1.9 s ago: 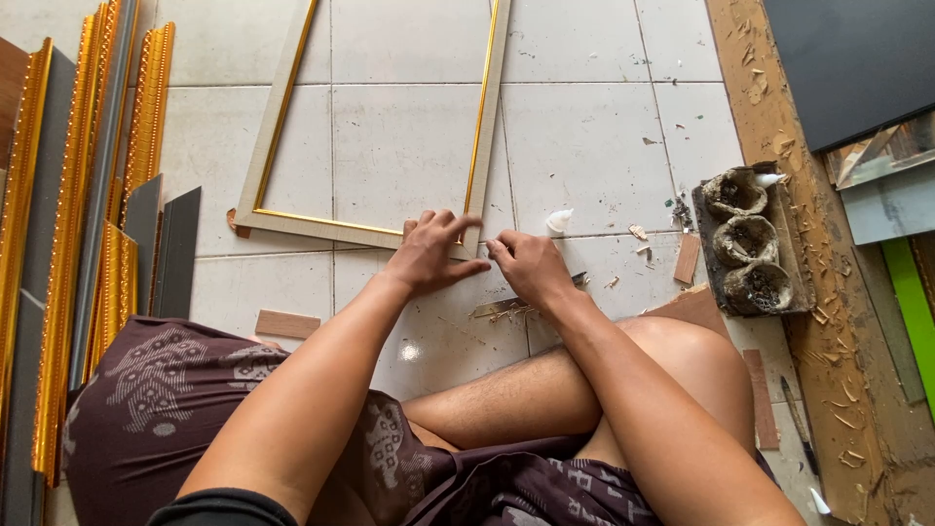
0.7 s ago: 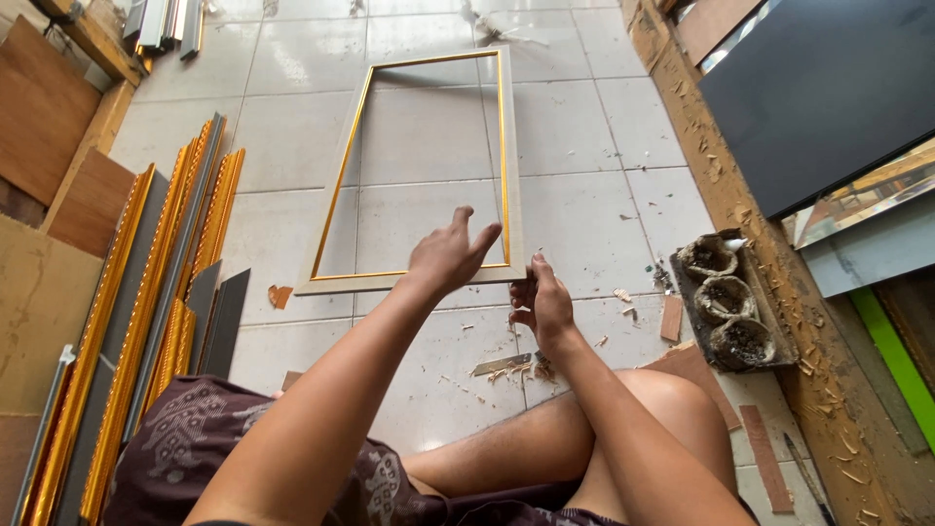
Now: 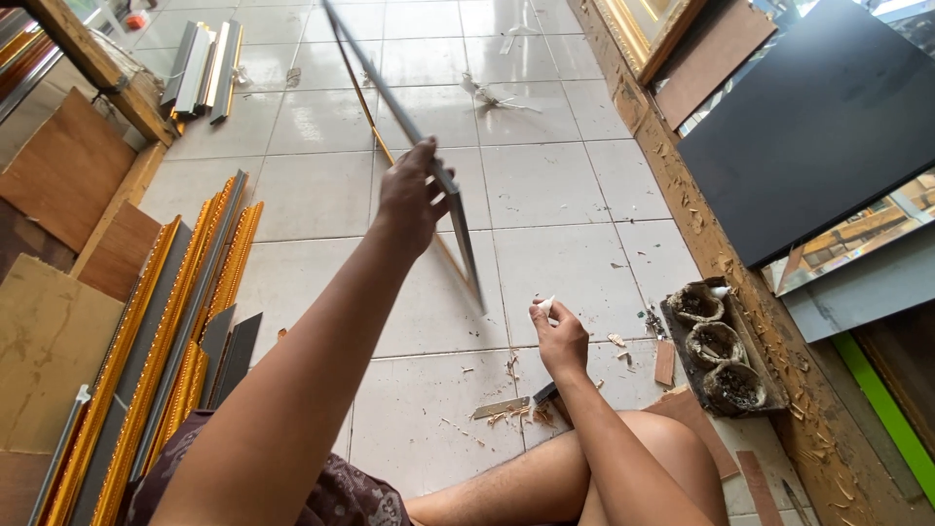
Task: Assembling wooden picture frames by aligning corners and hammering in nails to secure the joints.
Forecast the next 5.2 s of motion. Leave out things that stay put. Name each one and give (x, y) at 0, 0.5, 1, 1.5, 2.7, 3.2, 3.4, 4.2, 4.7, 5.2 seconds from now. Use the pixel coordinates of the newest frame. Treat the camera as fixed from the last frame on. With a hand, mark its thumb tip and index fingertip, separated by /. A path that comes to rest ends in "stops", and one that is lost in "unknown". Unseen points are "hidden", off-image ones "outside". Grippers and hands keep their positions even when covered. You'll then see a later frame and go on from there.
rectangular picture frame with gold trim and dark back: (409, 146) (385, 237) stops
small white glue bottle: (548, 308) (502, 323) (473, 352) (471, 354) (470, 356) (465, 360) (469, 358) (455, 369) stops
left hand: (435, 139)/(433, 149) (405, 334)/(378, 322) (424, 353)/(390, 339) (459, 393)/(426, 345) (456, 383)/(433, 358) (453, 376)/(430, 351) (462, 390)/(429, 353) (451, 371)/(431, 348) stops
right hand: (532, 309)/(535, 304) (490, 325)/(495, 319) (467, 364)/(467, 356) (466, 366)/(467, 361) (462, 366)/(464, 358) (458, 372)/(462, 366) (464, 370)/(466, 366) (451, 379)/(455, 372) (446, 381)/(450, 375) (443, 379)/(448, 377)

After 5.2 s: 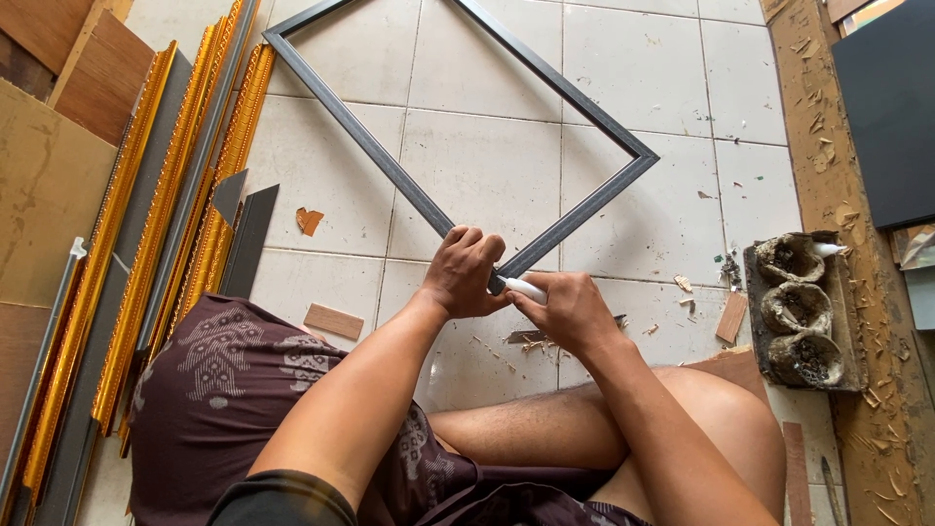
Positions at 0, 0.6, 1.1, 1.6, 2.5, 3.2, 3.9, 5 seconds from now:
rectangular picture frame with gold trim and dark back: (460, 120) (459, 119) (458, 119) (460, 119) (460, 121) (461, 123) (491, 139) (492, 40)
small white glue bottle: (524, 289) (524, 292) (523, 296) (545, 274) (637, 261) (647, 264) stops
left hand: (507, 289)/(495, 259) (503, 291)/(494, 260) (499, 291)/(493, 260) (508, 286)/(493, 259) (513, 287)/(495, 260) (504, 285)/(497, 263) (539, 332)/(520, 274) (509, 242)/(500, 223)
right hand: (512, 295)/(515, 293) (513, 298)/(515, 298) (510, 303)/(515, 304) (532, 279)/(532, 281) (616, 265)/(646, 244) (498, 281)/(545, 243) (609, 222)/(598, 221) (555, 249)/(552, 242)

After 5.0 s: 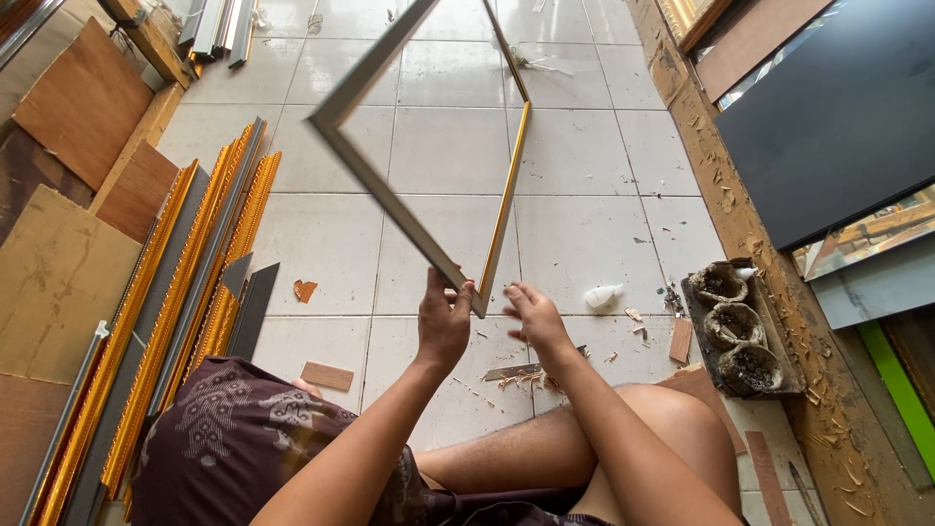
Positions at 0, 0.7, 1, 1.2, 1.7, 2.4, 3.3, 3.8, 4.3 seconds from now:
rectangular picture frame with gold trim and dark back: (438, 124) (459, 183) (460, 180) (459, 181) (459, 183) (459, 184) (467, 186) (467, 186) (478, 189)
small white glue bottle: (602, 297) (602, 297) (602, 297) (598, 292) (647, 285) (666, 300) stops
small flat brown wood block: (327, 377) (327, 377) (327, 377) (327, 377) (327, 377) (327, 377) (327, 377) (360, 364) (501, 325)
left hand: (469, 284)/(459, 269) (453, 292)/(443, 288) (426, 287)/(406, 290) (426, 286)/(411, 292) (431, 293)/(414, 295) (441, 310)/(414, 299) (324, 341)/(332, 330) (390, 317)/(395, 302) (457, 300)/(461, 286)
right hand: (511, 286)/(512, 283) (479, 299)/(485, 319) (604, 284)/(610, 290) (607, 292)/(620, 307) (633, 287)/(648, 291) (655, 308)/(674, 301) (444, 356)/(445, 353) (375, 380)/(382, 368) (524, 339)/(519, 327)

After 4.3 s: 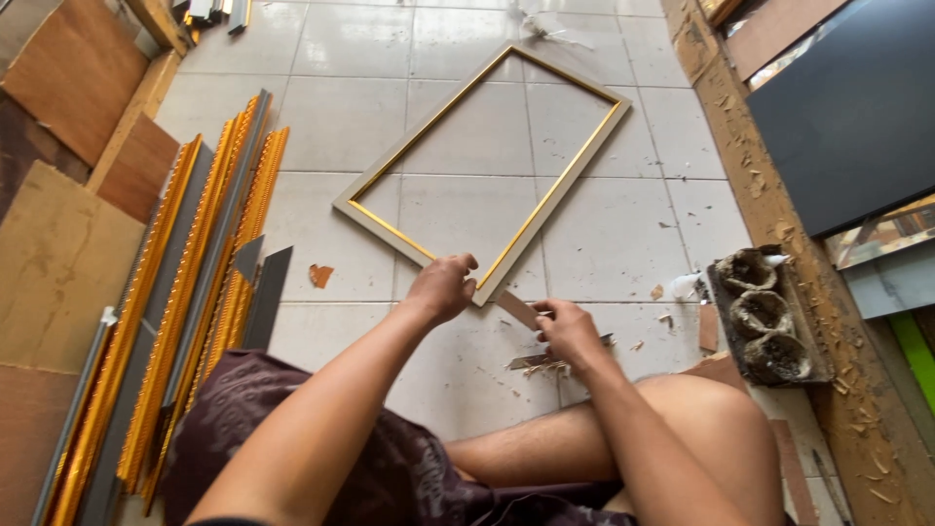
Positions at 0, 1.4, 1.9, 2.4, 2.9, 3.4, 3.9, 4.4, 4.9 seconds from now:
rectangular picture frame with gold trim and dark back: (488, 168) (456, 162) (445, 172) (430, 182) (427, 179) (446, 168) (431, 173) stops
small flat brown wood block: (519, 308) (496, 304) (471, 324) (476, 324) (478, 318) (505, 320) stops
left hand: (471, 283)/(474, 269) (433, 253)/(410, 241) (462, 295)/(428, 284) (461, 327)/(455, 298) (458, 349)/(464, 311) (507, 323)/(503, 267) (506, 347)/(516, 288) (502, 350)/(504, 293) (502, 351)/(505, 294)
right hand: (540, 321)/(534, 309) (515, 309)/(513, 294) (492, 333)/(496, 312) (491, 332)/(493, 321) (494, 317)/(499, 303) (730, 261)/(726, 272) (788, 355)/(770, 340) (774, 356)/(775, 333) (773, 346)/(775, 327)

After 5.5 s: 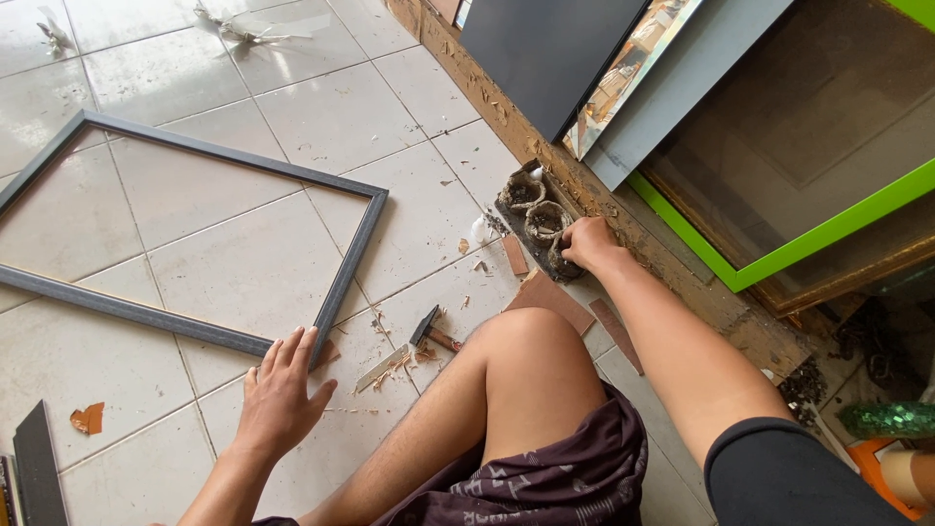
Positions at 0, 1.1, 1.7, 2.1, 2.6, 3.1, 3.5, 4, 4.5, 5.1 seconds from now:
left hand: (334, 385)/(309, 330) (333, 384)/(306, 331) (327, 385)/(307, 333) (326, 386)/(306, 336) (324, 386)/(303, 337) (321, 386)/(301, 337) (273, 419)/(262, 394) (295, 432)/(278, 410) (300, 427)/(293, 376) (293, 431)/(291, 376)
right hand: (569, 258)/(565, 242) (461, 261)/(456, 262) (472, 274)/(465, 269) (462, 267)/(468, 260) (460, 261)/(483, 251) (457, 265)/(473, 252) (397, 276)/(395, 271) (298, 348)/(290, 343) (290, 366)/(285, 359) (292, 367)/(281, 352)

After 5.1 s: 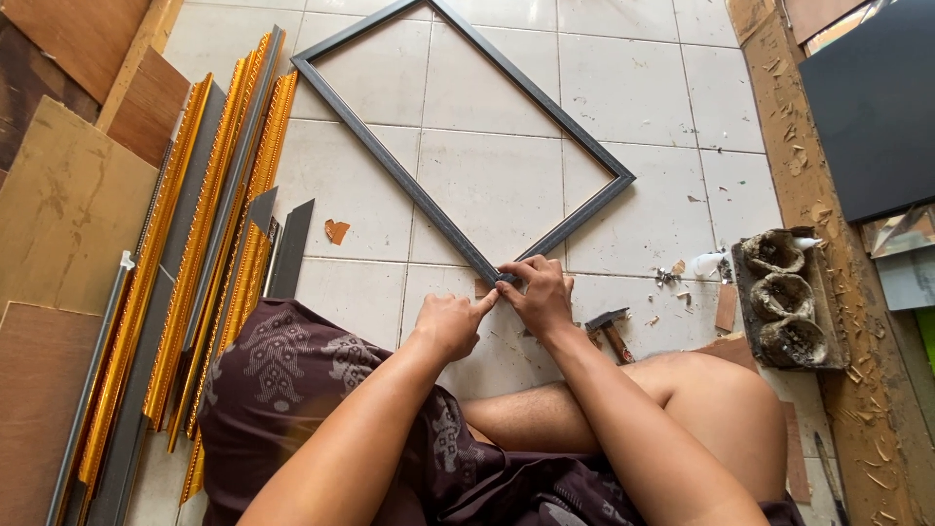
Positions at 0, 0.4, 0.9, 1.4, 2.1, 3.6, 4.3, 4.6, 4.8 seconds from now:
small hammer with wooden handle: (612, 335) (612, 335) (612, 335) (612, 335) (612, 335) (619, 326) (551, 285) (547, 287) (553, 301)
right hand: (500, 286)/(499, 269) (510, 270)/(511, 269) (521, 267)/(509, 257) (505, 275)/(498, 265) (504, 282)/(503, 276) (607, 347)/(622, 332) (527, 275)/(521, 248) (520, 276)/(515, 245) (516, 287)/(510, 266)

